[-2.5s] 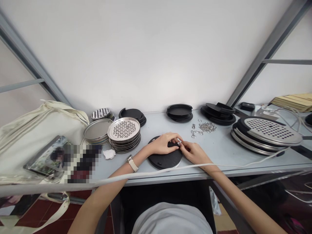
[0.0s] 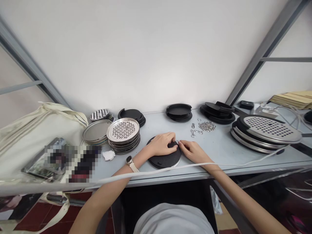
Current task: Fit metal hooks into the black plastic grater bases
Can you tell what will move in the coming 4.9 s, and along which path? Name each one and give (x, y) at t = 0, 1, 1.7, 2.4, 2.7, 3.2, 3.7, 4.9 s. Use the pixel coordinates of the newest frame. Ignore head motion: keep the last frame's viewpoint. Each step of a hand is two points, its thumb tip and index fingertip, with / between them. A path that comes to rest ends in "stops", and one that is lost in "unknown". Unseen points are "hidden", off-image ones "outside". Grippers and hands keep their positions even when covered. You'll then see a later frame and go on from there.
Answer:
left hand: (177, 147)/(175, 143) (177, 147)/(179, 143) (177, 147)/(179, 143) (178, 149)/(181, 143) stops

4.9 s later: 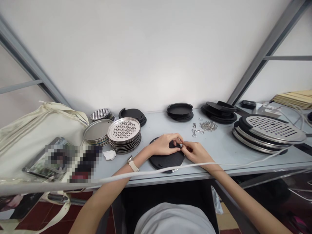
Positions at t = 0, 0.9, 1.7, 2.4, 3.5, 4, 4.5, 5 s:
right hand: (183, 147)/(186, 154) (182, 146)/(186, 153) (182, 146)/(183, 152) stops

